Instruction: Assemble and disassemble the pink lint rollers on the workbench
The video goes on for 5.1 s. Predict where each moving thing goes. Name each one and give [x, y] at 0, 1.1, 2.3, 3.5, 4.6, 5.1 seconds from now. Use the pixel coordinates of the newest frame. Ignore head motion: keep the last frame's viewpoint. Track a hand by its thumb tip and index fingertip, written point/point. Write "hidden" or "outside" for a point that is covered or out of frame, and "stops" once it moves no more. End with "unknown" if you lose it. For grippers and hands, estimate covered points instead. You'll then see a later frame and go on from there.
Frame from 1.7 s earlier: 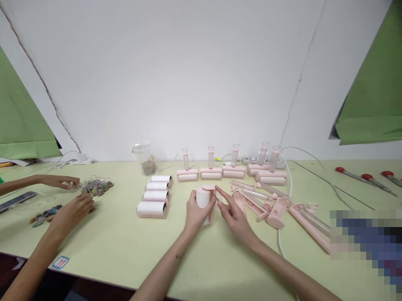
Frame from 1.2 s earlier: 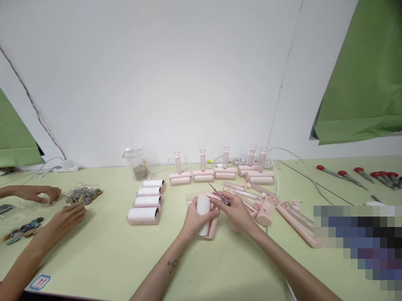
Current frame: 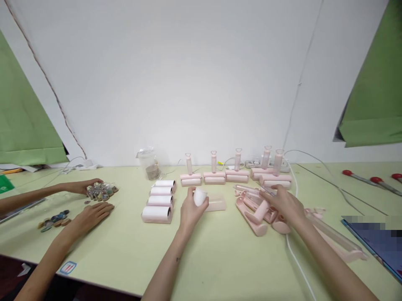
small screwdriver: [269, 191] [238, 183] [264, 179] hidden [239, 198] [242, 213]
white adhesive roll: [199, 199] [201, 194] [212, 197] [151, 224] stops
translucent pink roller cover: [215, 205] [215, 205] [215, 205] [153, 233] [149, 232] [149, 232]
white adhesive roll: [215, 181] [215, 181] [215, 181] [215, 181] [204, 226] [200, 219]
pink lint roller frame: [215, 175] [215, 175] [215, 175] [215, 175] [206, 221] [204, 217]
translucent pink roller cover: [215, 183] [215, 183] [215, 183] [215, 183] [204, 231] [196, 224]
clear pink roller handle: [214, 162] [214, 162] [214, 162] [214, 162] [219, 194] [231, 213]
left hand: [207, 198]/[199, 191] [206, 198]/[201, 186] [219, 202]/[218, 191] [146, 237]/[155, 212] [223, 199]/[220, 203] [232, 220]/[234, 222]
right hand: [260, 189]/[268, 187] [239, 183]/[237, 185] [256, 178]/[253, 183] [214, 171]/[210, 161] [239, 199]/[235, 199] [230, 207]/[245, 217]

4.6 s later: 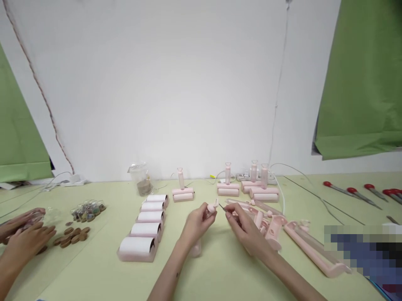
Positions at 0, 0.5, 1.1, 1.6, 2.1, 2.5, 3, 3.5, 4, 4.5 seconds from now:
small screwdriver: [229, 213] [232, 229] [240, 202] [231, 197] [222, 191] [242, 212] [235, 216] [229, 220] [223, 224] [230, 240]
white adhesive roll: [195, 246] [190, 239] [208, 246] [211, 233] [206, 210] [202, 222] [204, 227] [205, 232] [204, 219] [206, 222]
pink lint roller frame: [197, 240] [195, 236] [209, 238] [212, 224] [205, 203] [211, 221] [224, 247] [213, 231] [208, 218] [211, 219]
translucent pink roller cover: [195, 251] [187, 243] [209, 254] [210, 238] [206, 224] [205, 224] stops
clear pink roller handle: [210, 210] [222, 229] [207, 213] [210, 206] [219, 192] [229, 212] [236, 227] [232, 201] hidden hidden
left hand: [214, 215]/[211, 219] [224, 237]/[226, 239] [216, 215]/[215, 215] [211, 235]/[205, 207] [207, 224]/[191, 202] [201, 205]/[214, 215] unknown
right hand: [229, 214]/[225, 215] [220, 224]/[235, 234] [242, 204]/[242, 210] [246, 208]/[250, 204] [214, 191]/[215, 193] [231, 206]/[229, 205] [235, 211]/[237, 225] [231, 202]/[232, 196] [220, 230]/[219, 236] [224, 230]/[222, 243]

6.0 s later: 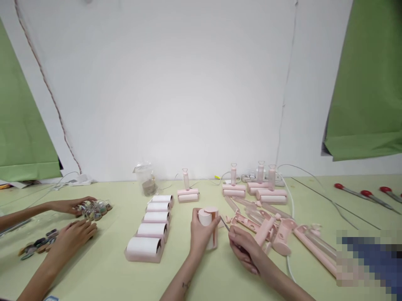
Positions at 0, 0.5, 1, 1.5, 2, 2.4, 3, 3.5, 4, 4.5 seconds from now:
small screwdriver: [230, 232] [239, 221] [253, 189] [227, 214] [232, 218] [241, 194] [252, 198] [261, 202] [208, 168] [205, 170]
white adhesive roll: [206, 226] [221, 248] [200, 222] [199, 214] [203, 217] [198, 205] [212, 210] [215, 210] [199, 217] [183, 210]
pink lint roller frame: [215, 227] [235, 258] [238, 211] [252, 219] [268, 228] [268, 228] hidden hidden hidden hidden
translucent pink roller cover: [213, 225] [213, 225] [213, 225] [213, 225] [213, 225] [213, 225] [213, 225] [218, 225] [201, 226] [183, 216]
white adhesive roll: [188, 198] [188, 198] [188, 198] [188, 198] [188, 198] [188, 198] [188, 198] [188, 198] [188, 198] [196, 190]
pink lint roller frame: [188, 192] [188, 192] [188, 192] [188, 192] [188, 192] [188, 192] [188, 192] [188, 192] [188, 192] [193, 184]
translucent pink roller cover: [188, 201] [188, 201] [188, 201] [188, 201] [188, 201] [188, 201] [188, 201] [188, 201] [188, 201] [195, 193]
clear pink roller handle: [186, 179] [186, 179] [186, 179] [186, 179] [186, 179] [186, 179] [186, 179] [186, 179] [186, 179] [200, 174]
left hand: [220, 218]/[209, 215] [236, 244]/[231, 231] [210, 207]/[199, 208] [203, 214]/[198, 208] [205, 219]/[203, 211] [204, 208]/[198, 198] [219, 212]/[212, 201] [222, 214]/[221, 196] [208, 224]/[209, 207] [196, 203]/[183, 188]
right hand: [229, 229]/[232, 239] [229, 231]/[239, 235] [241, 192]/[248, 201] [232, 215]/[229, 215] [231, 217]/[228, 221] [234, 190]/[235, 192] [215, 206]/[218, 214] [267, 196]/[259, 199] [203, 169]/[202, 172] [197, 176]/[196, 174]

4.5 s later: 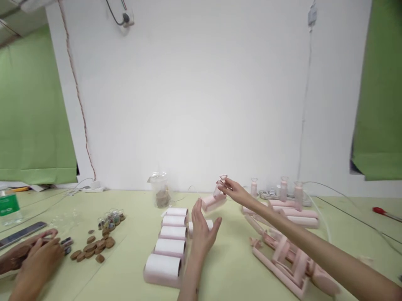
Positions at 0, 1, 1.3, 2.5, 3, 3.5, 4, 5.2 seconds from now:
small screwdriver: [225, 183] [271, 245] [280, 264] hidden [276, 200] [266, 205] [259, 209] [267, 251]
white adhesive roll: [215, 205] [227, 289] [229, 280] [247, 262] [244, 227] [240, 260] [233, 252] [237, 245]
pink lint roller frame: [214, 198] [231, 280] [237, 280] [247, 250] [250, 216] [254, 260] [245, 252] [246, 237]
translucent pink roller cover: [215, 208] [238, 299] outside [254, 276] [274, 272] stops
clear pink roller handle: [220, 187] [254, 250] [267, 272] [244, 230] [271, 202] [269, 251] [255, 209] hidden
left hand: [218, 220]/[203, 201] [251, 263]/[248, 264] [266, 285]/[264, 287] [247, 267]/[228, 227] [229, 239]/[214, 220] [256, 249]/[250, 250] [242, 237]/[237, 238] [246, 250]/[241, 238]
right hand: [217, 189]/[216, 187] [270, 251]/[265, 244] [272, 263]/[283, 274] [253, 226]/[251, 212] [261, 199]/[263, 209] [264, 238]/[263, 250] [255, 213]/[258, 214] [267, 256]/[257, 240]

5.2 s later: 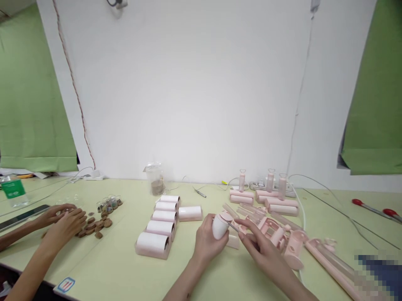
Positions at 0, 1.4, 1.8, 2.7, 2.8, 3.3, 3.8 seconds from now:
small screwdriver: [241, 232] [250, 212] [263, 203] [235, 235] [235, 236] [240, 219] [241, 211]
white adhesive roll: [219, 227] [215, 228] [212, 225] [209, 223] [209, 224] [210, 222] [226, 214]
pink lint roller frame: [226, 221] [238, 232] [270, 237] [264, 230] [264, 230] hidden hidden
left hand: [224, 231]/[222, 222] [227, 222]/[216, 216] [221, 219]/[212, 214] [214, 226]/[209, 213] [214, 226]/[209, 214] [213, 227]/[210, 212] [232, 221]/[228, 207]
right hand: [240, 236]/[235, 223] [240, 206]/[241, 215] [259, 204]/[259, 203] [234, 234]/[238, 248] [232, 235]/[239, 251] [242, 219]/[235, 228] [229, 209]/[230, 214]

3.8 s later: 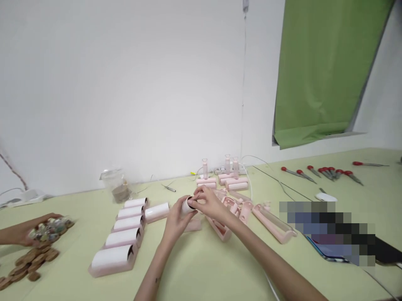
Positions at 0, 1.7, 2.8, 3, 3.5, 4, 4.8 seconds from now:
small screwdriver: [201, 199] hidden [208, 211] [208, 214] hidden hidden [218, 207]
white adhesive roll: [188, 207] [157, 213] stops
translucent pink roller cover: [193, 226] [157, 219] stops
pink lint roller with white roll: [207, 183] [207, 183] [182, 231] [176, 231] [180, 235] [194, 233] [195, 217]
clear pink roller handle: [205, 168] [205, 168] [191, 208] [194, 215] [202, 225] [190, 212] [213, 203]
left hand: [195, 211]/[191, 198] [169, 212]/[168, 206] [185, 221]/[187, 216] [183, 222]/[185, 220] [185, 229]/[186, 228] [188, 231]/[182, 208] [169, 210]/[178, 207]
right hand: [190, 201]/[192, 204] [217, 167]/[216, 165] [198, 216]/[197, 208] [199, 214]/[204, 219] [209, 204]/[216, 219] [204, 197]/[203, 190] [206, 206]/[205, 202]

